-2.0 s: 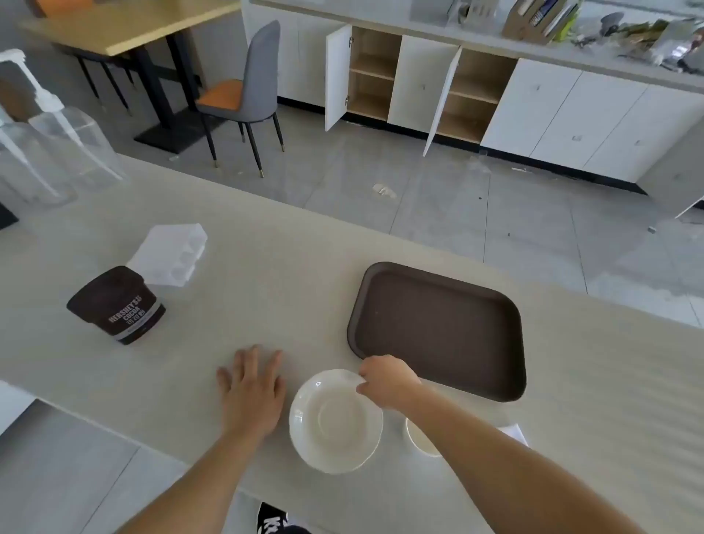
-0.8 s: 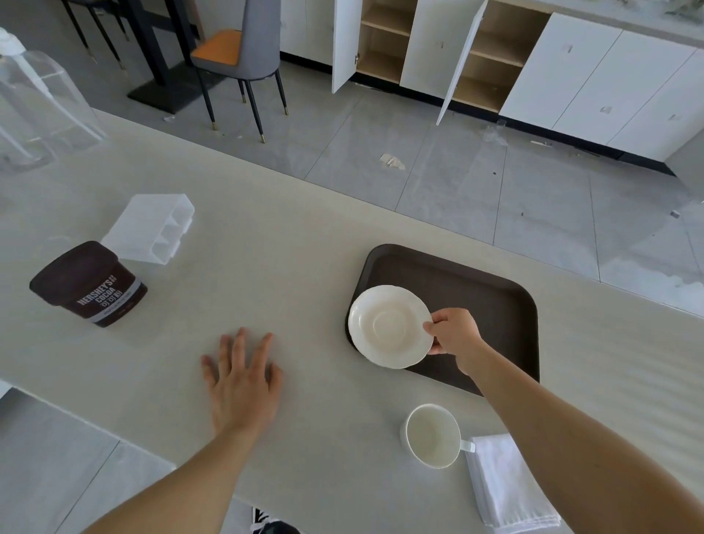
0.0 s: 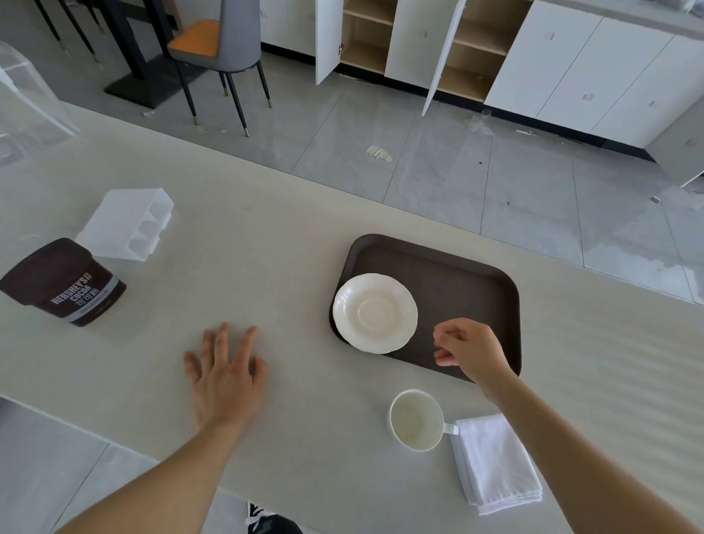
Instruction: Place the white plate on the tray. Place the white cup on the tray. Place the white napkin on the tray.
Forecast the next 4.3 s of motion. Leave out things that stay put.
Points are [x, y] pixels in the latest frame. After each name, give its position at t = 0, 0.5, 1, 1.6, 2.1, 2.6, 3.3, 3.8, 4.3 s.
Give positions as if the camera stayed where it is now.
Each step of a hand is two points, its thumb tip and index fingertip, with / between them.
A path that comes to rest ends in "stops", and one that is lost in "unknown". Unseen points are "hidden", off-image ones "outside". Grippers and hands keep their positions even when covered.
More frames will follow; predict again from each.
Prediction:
white cup: [417, 421] [417, 421] [414, 417] [446, 337] [444, 326] stops
folded white napkin: [496, 462] [496, 462] [496, 462] [496, 462] [496, 462] [496, 462] [496, 462] [530, 483] [526, 466]
right hand: [441, 336]/[434, 335] [464, 421]/[441, 407] [440, 423]/[432, 417] [473, 338]/[469, 334] [471, 321]/[463, 317] [472, 316]/[461, 309] [514, 417]/[516, 402] [506, 448]/[519, 443] [509, 435]/[523, 435]

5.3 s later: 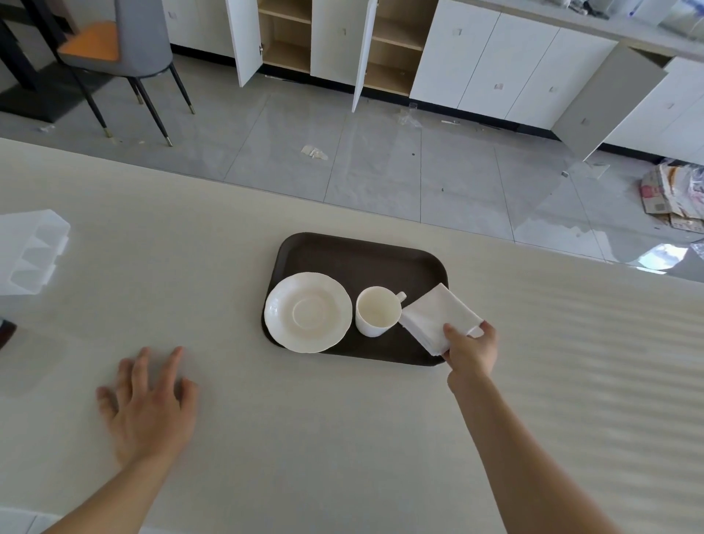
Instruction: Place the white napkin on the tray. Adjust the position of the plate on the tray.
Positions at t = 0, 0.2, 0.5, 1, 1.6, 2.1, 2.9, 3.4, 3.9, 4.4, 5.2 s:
white plate: [308, 313] [308, 313] [308, 313] [308, 313] [308, 313] [308, 313] [311, 314] [312, 303] [314, 284] [315, 271] [314, 265]
folded white napkin: [439, 319] [434, 320] [427, 322] [425, 323] [412, 324] stops
right hand: [446, 326]/[473, 320] [443, 332]/[460, 328] [453, 344]/[460, 339] [449, 340]/[453, 331] [387, 270]/[385, 274] [347, 276]/[353, 279] [335, 283]/[335, 283] [338, 274]/[336, 277] [344, 263]/[343, 265] [350, 259]/[348, 259] [352, 258]/[348, 258]

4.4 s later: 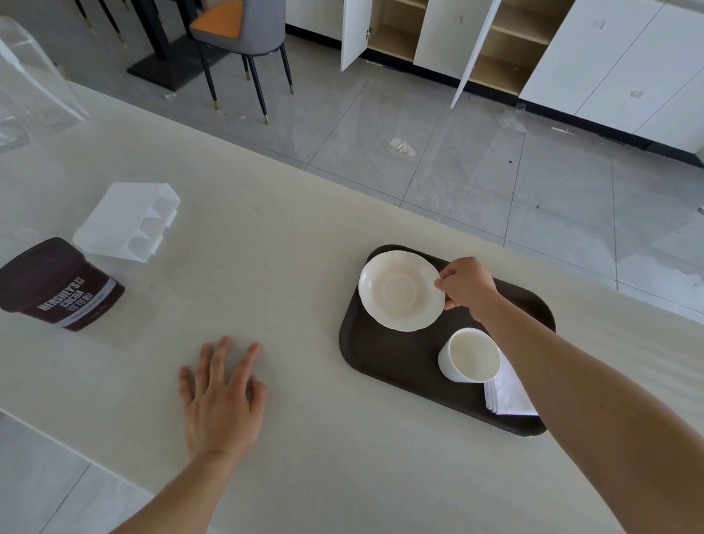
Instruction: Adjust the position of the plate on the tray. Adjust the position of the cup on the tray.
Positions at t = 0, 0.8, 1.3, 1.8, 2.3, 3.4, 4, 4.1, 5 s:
white cup: [470, 357] [470, 357] [470, 357] [470, 357] [468, 353] [481, 303] [476, 298] stops
right hand: [442, 283]/[439, 283] [443, 283]/[440, 282] [437, 285]/[441, 283] [536, 341]/[503, 336] [499, 339]/[490, 341] [489, 323]/[494, 342] [470, 314]/[473, 336] stops

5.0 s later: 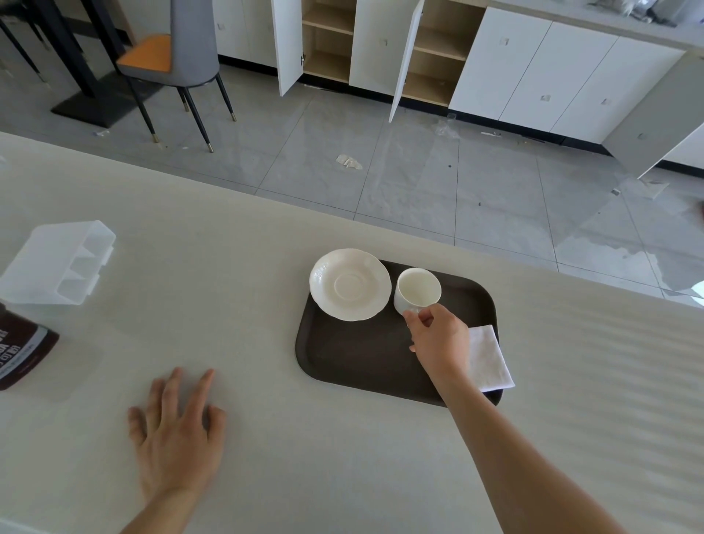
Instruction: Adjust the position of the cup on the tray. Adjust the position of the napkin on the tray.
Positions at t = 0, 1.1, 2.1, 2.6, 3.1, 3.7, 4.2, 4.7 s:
folded white napkin: [482, 359] [475, 362] [488, 354] [486, 353] [488, 341] [487, 325] [488, 312] [486, 301]
left hand: [210, 413]/[206, 377] [213, 412]/[208, 376] [455, 391]/[451, 367] [424, 398]/[433, 386] [424, 382]/[433, 379] [420, 368]/[437, 359] [423, 364]/[434, 355] [422, 355]/[429, 341]
right hand: [410, 308]/[417, 326] [446, 331]/[448, 343] [497, 373]/[493, 375] [478, 395]/[485, 376] [487, 379]/[486, 368] [486, 364]/[486, 354] [484, 350]/[484, 344] [484, 339]/[483, 335]

